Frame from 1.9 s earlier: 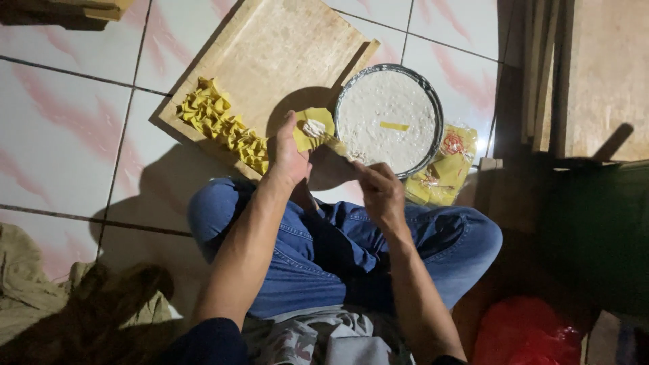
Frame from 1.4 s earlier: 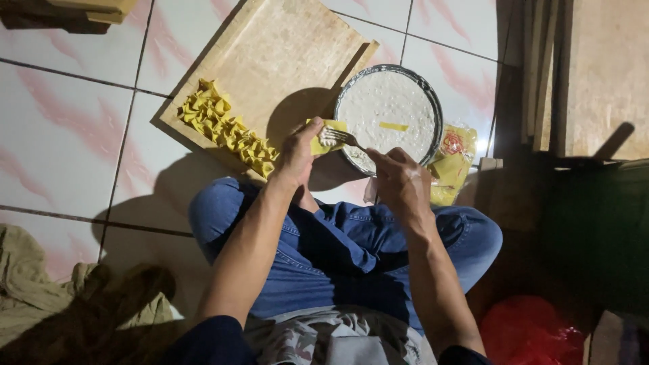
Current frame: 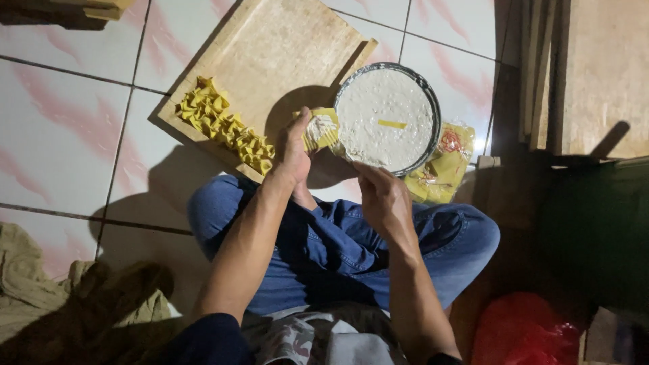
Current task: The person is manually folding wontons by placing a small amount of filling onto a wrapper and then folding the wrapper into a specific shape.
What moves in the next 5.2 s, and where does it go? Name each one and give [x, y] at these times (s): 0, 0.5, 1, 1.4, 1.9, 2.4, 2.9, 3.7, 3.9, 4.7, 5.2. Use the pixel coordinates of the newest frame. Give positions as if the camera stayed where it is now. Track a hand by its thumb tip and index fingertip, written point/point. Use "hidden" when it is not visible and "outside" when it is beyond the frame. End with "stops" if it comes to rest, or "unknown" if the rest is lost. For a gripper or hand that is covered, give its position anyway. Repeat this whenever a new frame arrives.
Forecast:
metal fork: [347, 156] [348, 161] [364, 165] [371, 161] [382, 162] [421, 167] [385, 187] [439, 213] [441, 226] [419, 233] [414, 222]
yellow wonton wrapper: [320, 129] [318, 132] [321, 134] [344, 171] [346, 176] [339, 153] [347, 167] [376, 184] [384, 191] [378, 200] [371, 205]
left hand: [306, 108]/[314, 111] [298, 109]/[316, 112] [303, 109]/[322, 114] [357, 141]/[341, 148] [347, 152]/[347, 169] [334, 127]/[341, 139] [344, 140]/[351, 147] [367, 202]/[363, 175] [372, 201]/[366, 190] [375, 200]/[376, 196] [368, 203]/[368, 206]
right hand: [362, 177]/[351, 165] [365, 183]/[353, 175] [389, 187]/[376, 174] [397, 169]/[385, 169] [407, 165]/[398, 161] [390, 180]/[396, 170] [368, 180]/[370, 178] [396, 196]/[404, 189] [395, 195]/[404, 191] [379, 201]/[407, 184] [373, 206]/[402, 184]

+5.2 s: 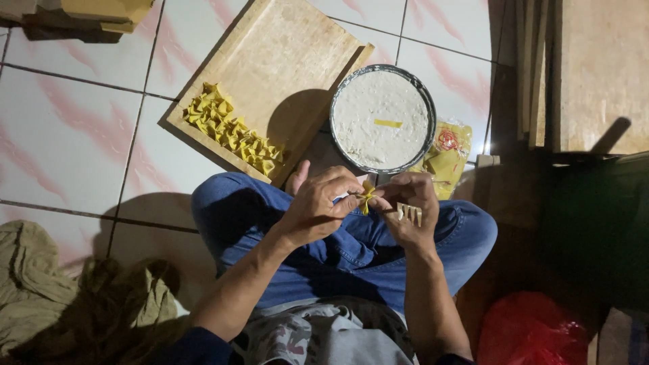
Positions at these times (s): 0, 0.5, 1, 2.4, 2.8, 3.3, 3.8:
metal fork: [409, 212] [397, 187] [391, 174] [438, 164] [439, 164] [481, 160] [446, 149]
yellow wonton wrapper: [366, 196] [364, 193] [367, 196] [247, 107] [242, 116] hidden hidden
yellow wonton wrapper: hidden hidden hidden hidden hidden [447, 163] [434, 171]
left hand: [362, 193]/[362, 196] [362, 194]/[367, 183] [361, 191]/[378, 194] [242, 104]/[247, 103] [238, 114]/[240, 112] [243, 109]/[240, 98] [322, 129]/[323, 118]
right hand: [369, 198]/[396, 176] [370, 193]/[392, 170] [368, 190]/[389, 163] [422, 188]/[421, 180] [424, 190]/[420, 181] [462, 169]/[461, 162] [433, 167]/[440, 170]

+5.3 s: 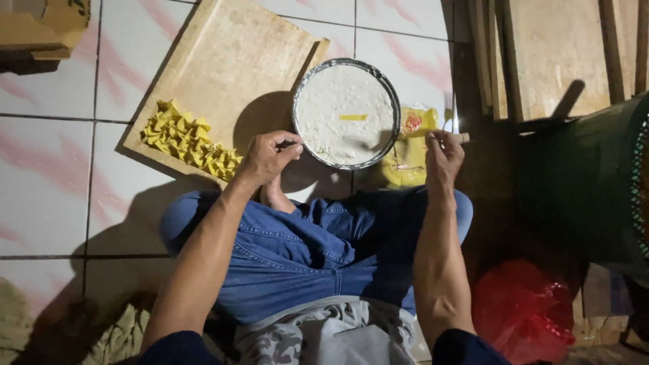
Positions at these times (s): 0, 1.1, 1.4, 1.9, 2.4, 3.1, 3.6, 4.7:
metal fork: [452, 138] [380, 151] [362, 154] [349, 145] [344, 154] [346, 163] [337, 161] [310, 155]
yellow wonton wrapper: [422, 135] [286, 143] [287, 139] [282, 132] [280, 136] [279, 139] [277, 138] [269, 137]
left hand: [300, 149]/[302, 142] [292, 137]/[287, 140] [287, 130]/[285, 134] [282, 134]/[277, 139] [273, 126]/[272, 140] [269, 126]/[259, 131] [260, 125]/[261, 136] [249, 123]/[258, 126]
right hand: [431, 134]/[429, 133] [382, 177]/[378, 183] [380, 166]/[373, 162] [367, 166]/[353, 157] [360, 174]/[346, 162] [359, 178]/[351, 176] [352, 169]/[344, 160] [331, 176]/[319, 166]

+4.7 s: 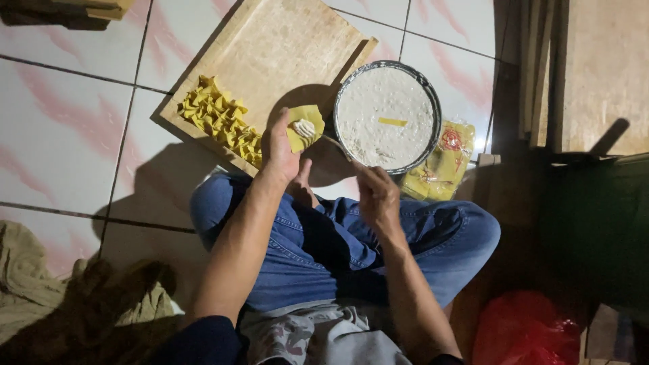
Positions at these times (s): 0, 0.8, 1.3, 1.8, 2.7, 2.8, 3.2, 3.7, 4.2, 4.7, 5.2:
metal fork: [345, 152] [360, 152] [370, 150] [372, 157] [335, 150] [329, 152] [346, 155] [337, 158] [323, 155] [350, 158] [362, 154]
yellow wonton wrapper: [304, 128] [320, 138] [311, 131] [312, 130] [312, 131] [311, 132] [309, 130] [313, 133] [311, 126] [320, 137] [335, 156]
left hand: [289, 111]/[296, 115] [314, 116]/[318, 125] [303, 110]/[304, 121] [304, 114]/[306, 123] [295, 111]/[301, 119] [294, 114]/[300, 121] [296, 111]/[299, 118] [298, 115]/[303, 118] [294, 113]/[297, 114] [310, 120]/[313, 122] [341, 136]/[342, 151]
right hand: [362, 177]/[352, 165] [380, 167]/[370, 159] [390, 173]/[376, 163] [390, 176]/[378, 165] [353, 169]/[344, 159] [346, 174]/[338, 163] [363, 175]/[353, 169] [363, 175]/[348, 172] [339, 177]/[330, 164] [374, 175]/[364, 169] [387, 166]/[379, 164]

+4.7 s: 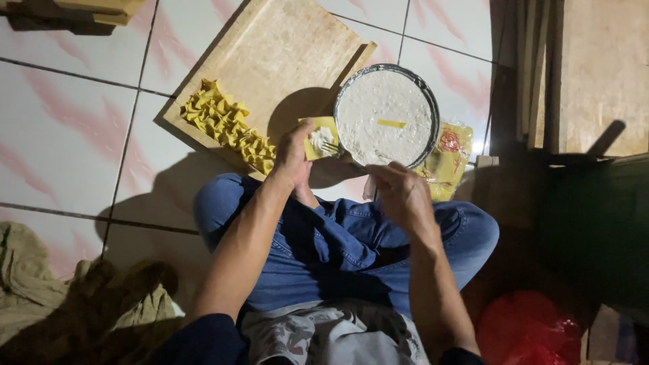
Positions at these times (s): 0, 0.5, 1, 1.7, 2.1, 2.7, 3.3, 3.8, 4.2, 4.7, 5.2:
metal fork: [350, 159] [362, 155] [374, 156] [372, 156] [359, 163] [363, 174] [374, 181] [393, 184] [410, 191] [412, 209] [408, 216]
yellow wonton wrapper: [320, 139] [336, 157] [337, 161] [331, 150] [328, 143] [321, 137] [344, 165] [359, 180] [366, 182] [373, 187] [377, 193]
left hand: [311, 122]/[314, 124] [341, 137]/[342, 153] [332, 142]/[332, 155] [329, 127]/[330, 137] [315, 120]/[316, 129] [308, 114]/[314, 121] [339, 141]/[345, 146] [354, 163]/[359, 164] [347, 202]/[340, 171] [360, 197]/[359, 192] [365, 198]/[369, 184]
right hand: [374, 176]/[364, 169] [386, 167]/[379, 165] [398, 159]/[392, 154] [397, 166]/[390, 161] [383, 175]/[371, 171] [383, 190]/[378, 184] [362, 180]/[366, 185] [375, 189]/[385, 196] [382, 193]/[390, 194] [382, 197]/[391, 189] [394, 223]/[387, 195]

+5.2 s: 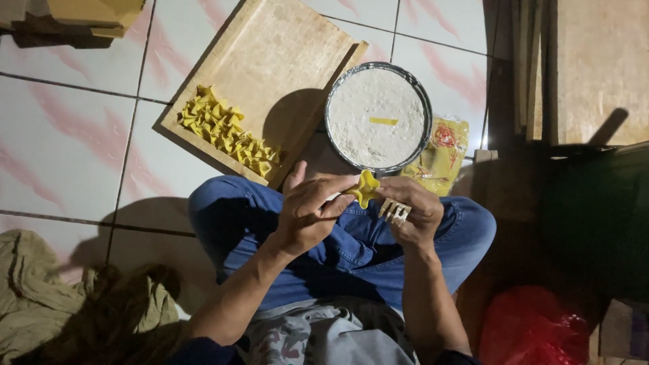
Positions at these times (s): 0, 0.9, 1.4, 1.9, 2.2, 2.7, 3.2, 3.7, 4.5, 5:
metal fork: [396, 211] [381, 198] [376, 186] [422, 162] [442, 152] [442, 152] [479, 155] [444, 145] [442, 141] [392, 151]
yellow wonton wrapper: [365, 189] [354, 201] [352, 203] [278, 113] [258, 117] [250, 124] hidden hidden hidden hidden
yellow wonton wrapper: hidden hidden hidden hidden hidden hidden hidden [426, 171] [400, 174] [365, 174]
left hand: [353, 194]/[355, 179] [350, 206]/[355, 180] [349, 204]/[366, 200] [273, 117]/[279, 115] [255, 113]/[257, 116] [247, 122]/[250, 125] [244, 120]/[245, 122] [269, 122]/[272, 114] [372, 169]/[377, 163] [370, 168]/[366, 166]
right hand: [382, 218]/[376, 190] [358, 205]/[377, 179] [357, 206]/[374, 176] [405, 181]/[414, 161] [423, 179]/[428, 165] [424, 178]/[429, 163] [461, 167]/[463, 158] [432, 163]/[436, 166] [415, 166]/[421, 163] [369, 174]/[371, 175]

